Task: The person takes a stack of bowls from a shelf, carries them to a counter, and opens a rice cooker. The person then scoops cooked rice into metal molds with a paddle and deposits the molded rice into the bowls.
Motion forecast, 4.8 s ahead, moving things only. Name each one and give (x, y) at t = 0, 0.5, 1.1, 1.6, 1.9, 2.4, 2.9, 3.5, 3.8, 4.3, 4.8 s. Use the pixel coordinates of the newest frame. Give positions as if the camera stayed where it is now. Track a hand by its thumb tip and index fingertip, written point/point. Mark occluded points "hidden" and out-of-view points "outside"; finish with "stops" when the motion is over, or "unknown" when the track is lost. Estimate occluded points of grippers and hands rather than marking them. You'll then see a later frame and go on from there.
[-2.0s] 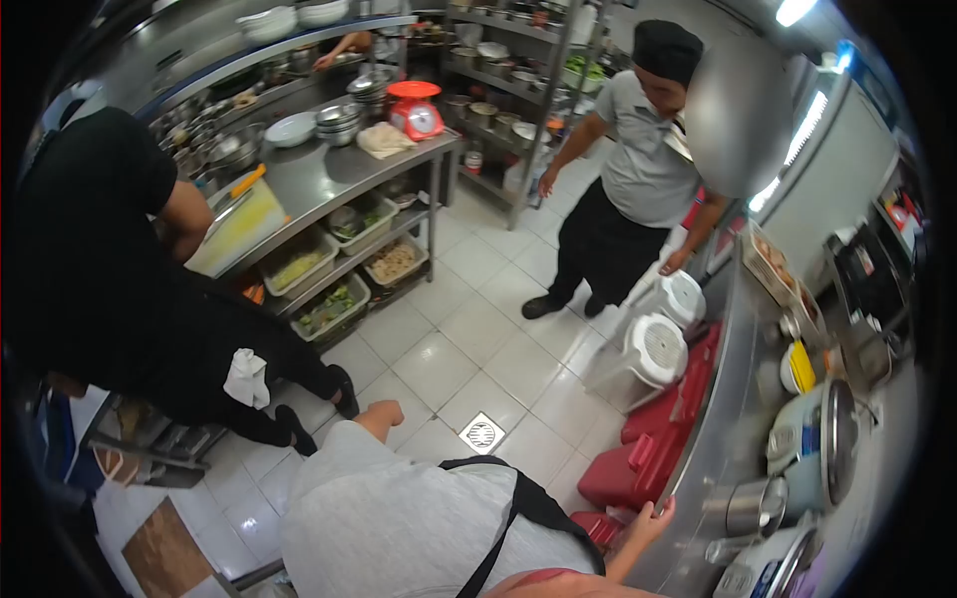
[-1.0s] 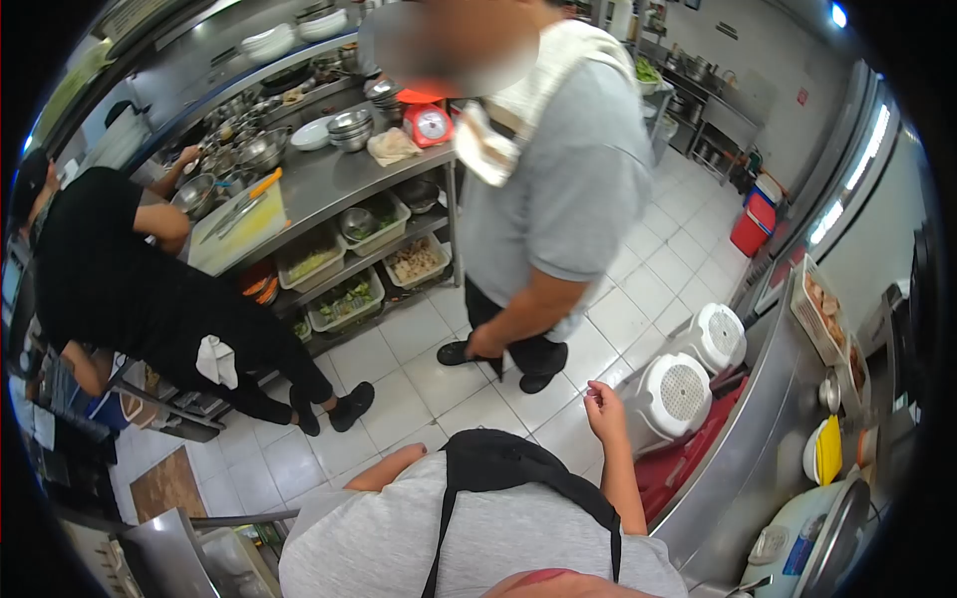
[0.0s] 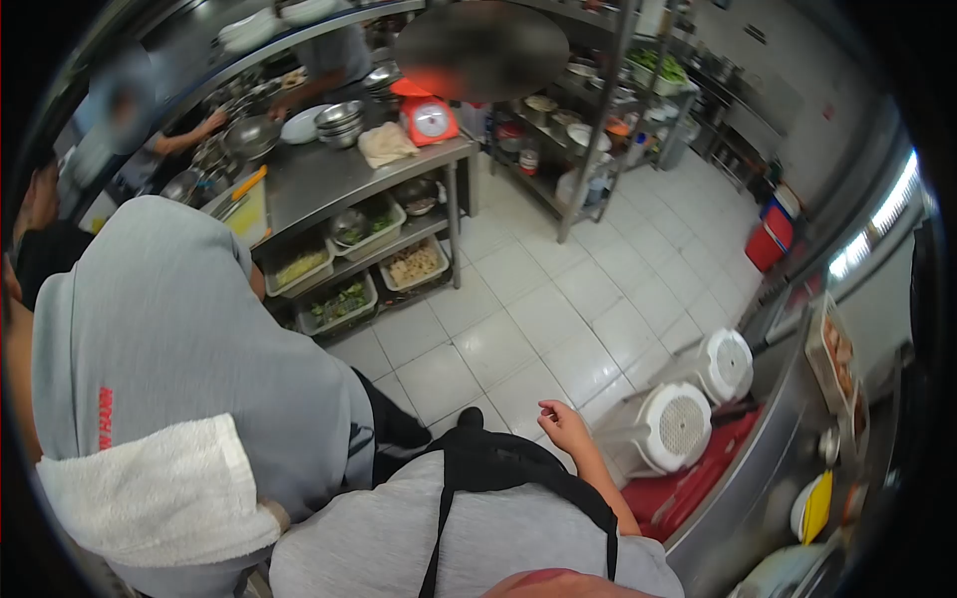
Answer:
stack of white square bowls: (247, 27) (247, 27) (247, 27) (247, 27) (250, 23) (246, 23) (241, 22) (283, 6) (340, 27) (389, 59) (401, 95)
single white square bowl: hidden hidden hidden hidden hidden hidden (259, 30) (261, 28) (261, 28) (249, 22) (272, 56)
right hand: (541, 420)/(542, 405) (483, 298)/(480, 287) (486, 199)/(482, 196) (438, 176)/(434, 172) (425, 168)/(422, 164) (419, 169)/(416, 166) (371, 87)/(365, 86) outside (354, 23)/(343, 24) (400, 52)/(392, 55) (423, 81)/(404, 90)

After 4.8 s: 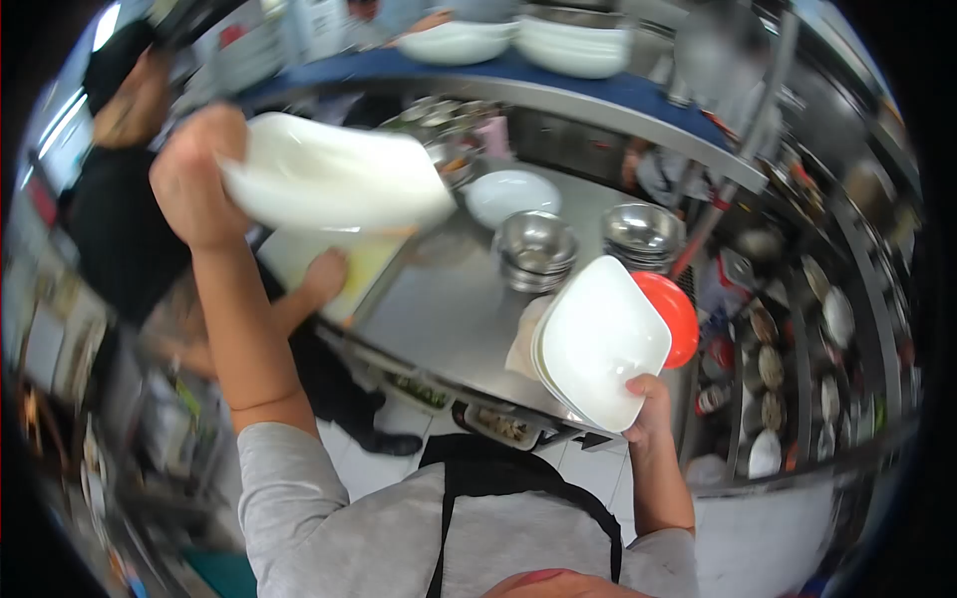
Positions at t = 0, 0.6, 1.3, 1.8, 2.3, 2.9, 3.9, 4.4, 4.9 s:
stack of white square bowls: (601, 344) (401, 507) outside outside outside outside outside stops
single white square bowl: (336, 176) outside hidden hidden hidden hidden hidden hidden hidden
left hand: (189, 139)/(229, 166) outside unknown
right hand: (631, 387)/(608, 347) (444, 533)/(409, 510) outside outside outside outside (157, 595)/(157, 596) (139, 579)/(134, 577) (136, 584)/(123, 572)

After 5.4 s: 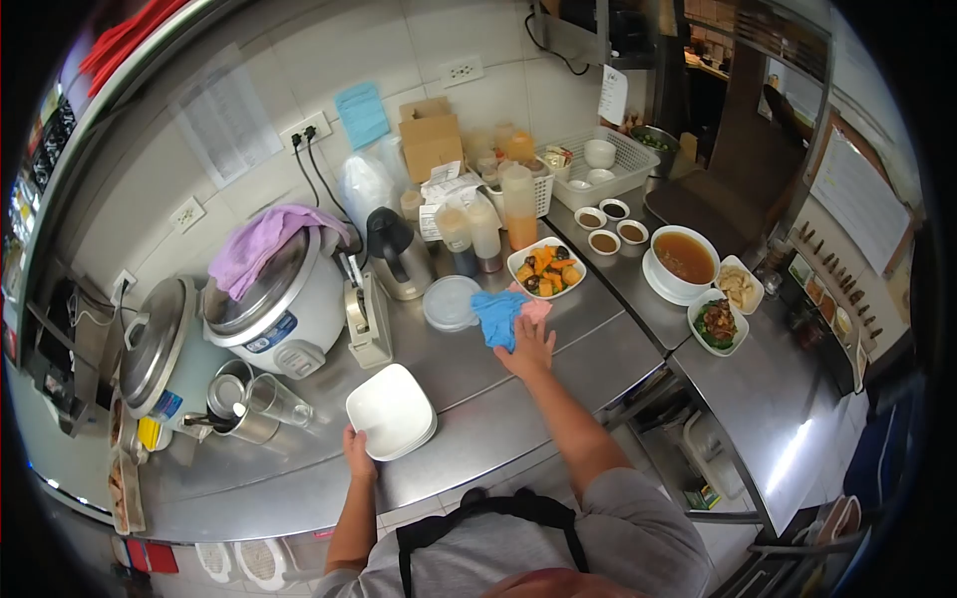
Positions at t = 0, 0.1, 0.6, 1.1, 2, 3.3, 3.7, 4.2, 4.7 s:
pink cloth: (535, 312) (526, 311) (520, 315) (515, 327) (509, 336) stops
right hand: (499, 349)/(520, 318) (488, 354)/(508, 323) (484, 358)/(498, 328) (480, 380)/(490, 346) (486, 386)/(487, 371) (497, 391)/(502, 390) (497, 391)/(509, 393) stops

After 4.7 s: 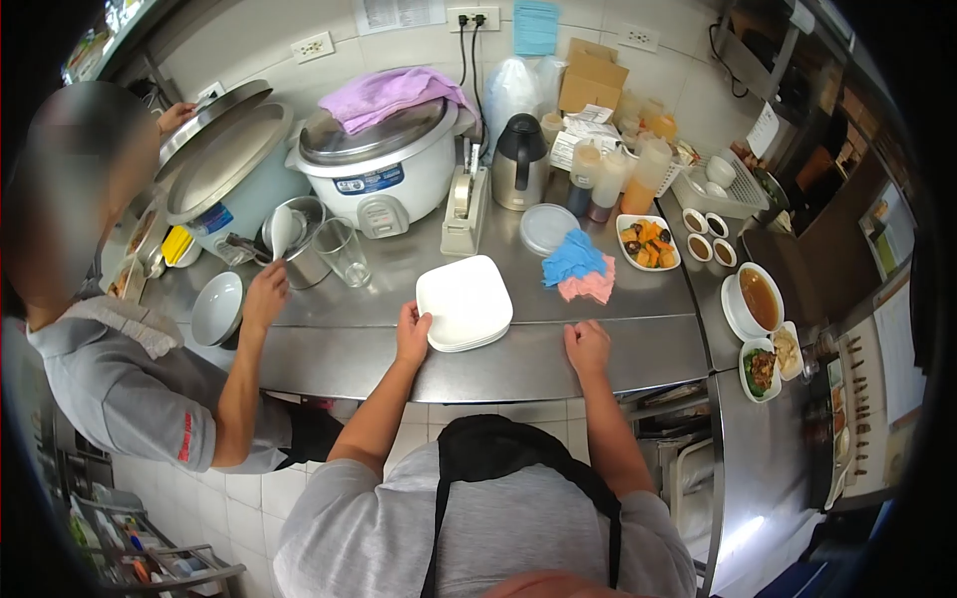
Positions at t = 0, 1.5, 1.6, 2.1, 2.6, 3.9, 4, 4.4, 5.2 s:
left hand: (427, 314)/(423, 304) (422, 311)/(422, 301) (424, 310)/(424, 301) (427, 308)/(426, 300) (426, 310)/(427, 301) (512, 385)/(491, 355) (508, 382)/(491, 354) (510, 383)/(498, 359) (512, 384)/(500, 363)
right hand: (569, 329)/(576, 337) (572, 340)/(575, 339) (574, 345)/(578, 340) (578, 376)/(590, 361) (530, 494)/(534, 501) (741, 525)/(750, 525) stops

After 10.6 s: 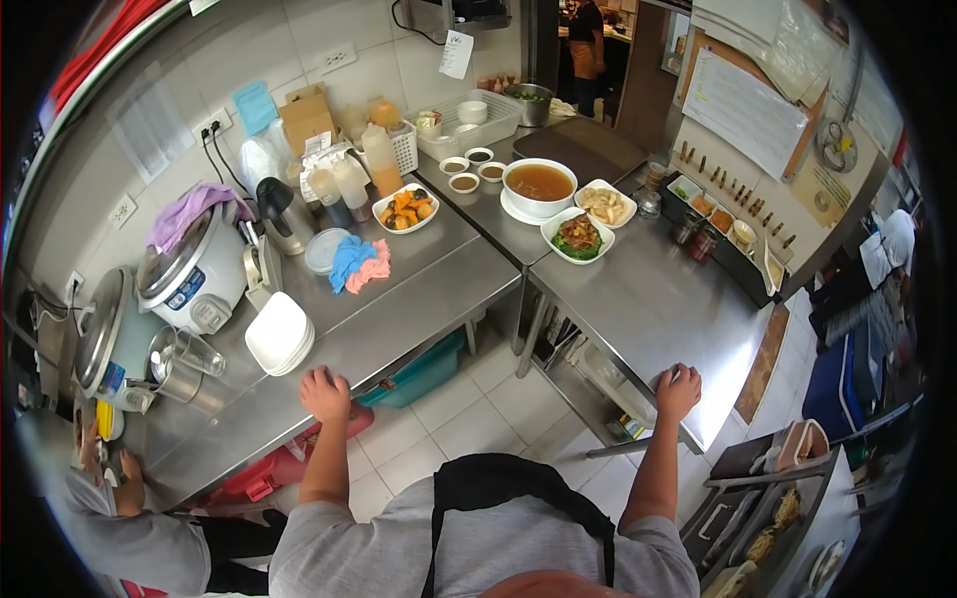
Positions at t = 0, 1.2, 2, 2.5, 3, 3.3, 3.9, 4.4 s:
left hand: (336, 378)/(322, 369) (335, 379)/(321, 371) (353, 497)/(349, 483) (308, 544)/(304, 544) (317, 536)/(313, 532) (312, 528)/(307, 525) (352, 522)/(345, 516) (365, 513)/(357, 502)
right hand: (670, 374)/(682, 366) (672, 372)/(684, 365) (504, 490)/(511, 484) (445, 473)/(457, 472) (431, 488)/(441, 486) (480, 490)/(489, 489) (493, 471)/(501, 469) (504, 514)/(506, 506)

